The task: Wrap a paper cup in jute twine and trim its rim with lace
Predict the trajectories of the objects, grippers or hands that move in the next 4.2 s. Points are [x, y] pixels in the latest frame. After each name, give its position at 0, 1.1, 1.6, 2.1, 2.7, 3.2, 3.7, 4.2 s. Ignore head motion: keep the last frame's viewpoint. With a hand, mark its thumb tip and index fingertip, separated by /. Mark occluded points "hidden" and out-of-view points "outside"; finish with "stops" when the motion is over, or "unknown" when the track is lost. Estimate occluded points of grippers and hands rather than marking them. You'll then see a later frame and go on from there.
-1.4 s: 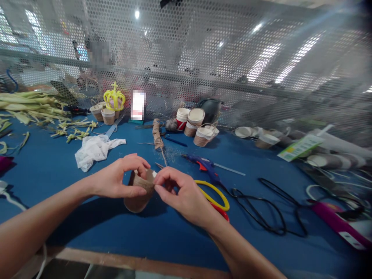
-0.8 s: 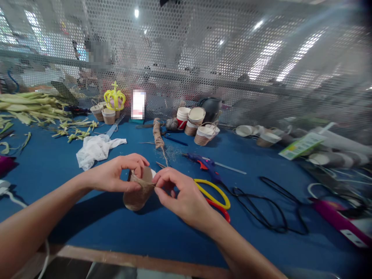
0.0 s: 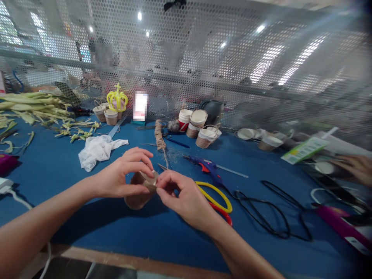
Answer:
jute-wrapped paper cup: [141, 190] [140, 186] [143, 179] [144, 177] [148, 174] stops
left hand: [147, 191]/[151, 180] [135, 146]/[129, 154] [150, 195]/[152, 162] [151, 191]/[153, 160] [156, 189]/[151, 160] [155, 190]/[151, 161] stops
right hand: [160, 189]/[160, 192] [160, 185]/[161, 188] [161, 183]/[162, 187] [163, 182]/[164, 176] [161, 180]/[161, 168] [155, 185]/[152, 168] [150, 186]/[153, 164] [156, 180]/[157, 157]

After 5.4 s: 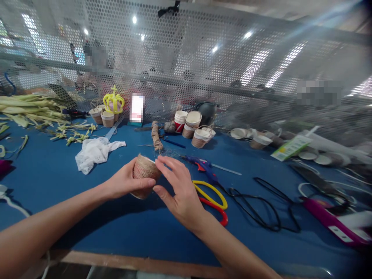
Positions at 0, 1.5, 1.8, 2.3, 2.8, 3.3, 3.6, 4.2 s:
jute-wrapped paper cup: [145, 174] [134, 159] [138, 161] [139, 164] [141, 169] [142, 173] stops
red and yellow scissors: [201, 195] [211, 193] [203, 194] [193, 197] [186, 190] [183, 183] stops
left hand: [156, 180]/[152, 166] [139, 149]/[141, 153] [141, 154]/[144, 155] [145, 161]/[147, 152] [151, 173]/[148, 153] [152, 175]/[149, 162] stops
right hand: [156, 185]/[155, 160] [198, 191]/[193, 176] [188, 206]/[186, 179] [180, 213]/[184, 185] [174, 203]/[180, 179] [169, 198]/[176, 173] [169, 198]/[176, 174] [167, 189]/[176, 177]

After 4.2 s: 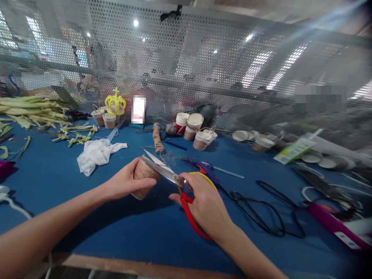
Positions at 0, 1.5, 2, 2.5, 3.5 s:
jute-wrapped paper cup: [145, 177] [151, 182] [154, 185] [152, 179] [140, 155]
red and yellow scissors: [185, 188] [189, 196] stops
left hand: [156, 180]/[152, 166] [164, 197]/[157, 173] [161, 192]/[162, 186] [158, 183]/[161, 176] [150, 164]/[141, 149]
right hand: [170, 192]/[178, 180] [163, 176]/[163, 186] [180, 169]/[167, 174] [167, 177]/[163, 172] [210, 170]/[213, 167]

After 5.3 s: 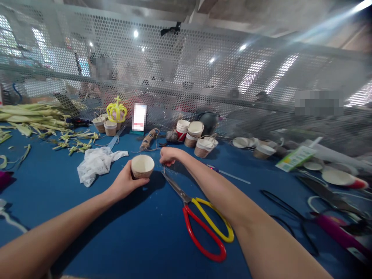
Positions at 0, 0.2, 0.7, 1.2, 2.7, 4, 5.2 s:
jute-wrapped paper cup: [142, 168] [144, 169] [144, 170] [144, 170] [144, 170] [144, 170] [166, 170]
red and yellow scissors: [192, 208] [192, 208] [192, 208] [192, 208] [192, 208] [192, 208] [203, 197]
left hand: [149, 179]/[142, 161] [150, 180]/[144, 162] [141, 142]/[137, 141] [139, 130]/[138, 132] [148, 147]/[148, 149] [146, 170]/[143, 168] [172, 181]/[161, 151]

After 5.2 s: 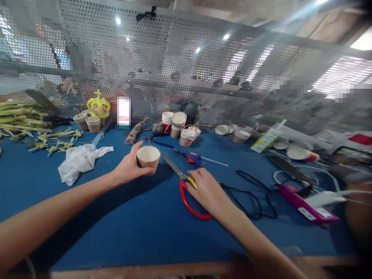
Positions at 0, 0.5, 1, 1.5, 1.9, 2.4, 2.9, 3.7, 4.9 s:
red and yellow scissors: [185, 181] [186, 182] [192, 186] [198, 184] [204, 182] [208, 180] [203, 179] [184, 184] [190, 193]
white lace strip: [80, 161] [80, 161] [80, 161] [80, 161] [80, 161] [80, 161] [80, 161] [80, 161] [102, 177]
left hand: [153, 169]/[143, 142] [123, 193]/[117, 167] [151, 210]/[144, 177] outside [208, 217]/[192, 189] [176, 181]/[176, 174] unknown
right hand: [187, 181]/[184, 174] [194, 194]/[189, 183] [198, 190]/[196, 184] [200, 188]/[198, 185] [207, 184]/[203, 182] [210, 183]/[206, 182] [206, 181]/[203, 180] [193, 193]/[188, 184] [143, 183]/[140, 180]

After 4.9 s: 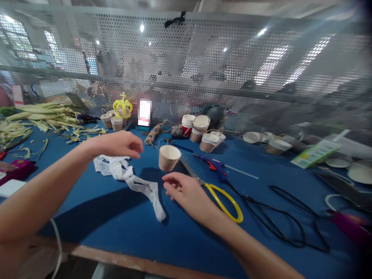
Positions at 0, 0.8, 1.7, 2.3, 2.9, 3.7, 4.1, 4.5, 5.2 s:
jute-wrapped paper cup: [169, 158] [169, 158] [169, 158] [169, 158] [169, 158] [177, 186] [175, 189] [176, 187] [174, 193]
white lace strip: [124, 173] [118, 152] [147, 167] [143, 167] [142, 169] [164, 178] [161, 180] stops
left hand: [137, 160]/[139, 159] [131, 93]/[131, 97] [168, 167]/[154, 169] [160, 162]/[155, 161] [163, 161]/[163, 162] [171, 169]/[164, 171] [172, 172]/[168, 172] [165, 178]/[156, 175] [168, 174]/[167, 172]
right hand: [164, 183]/[161, 180] [129, 157]/[130, 149] [185, 168]/[181, 170] [183, 165]/[180, 166] [182, 162]/[181, 165] [197, 169]/[199, 168] [186, 177]/[184, 173] [184, 176]/[184, 177] [182, 181]/[182, 180]

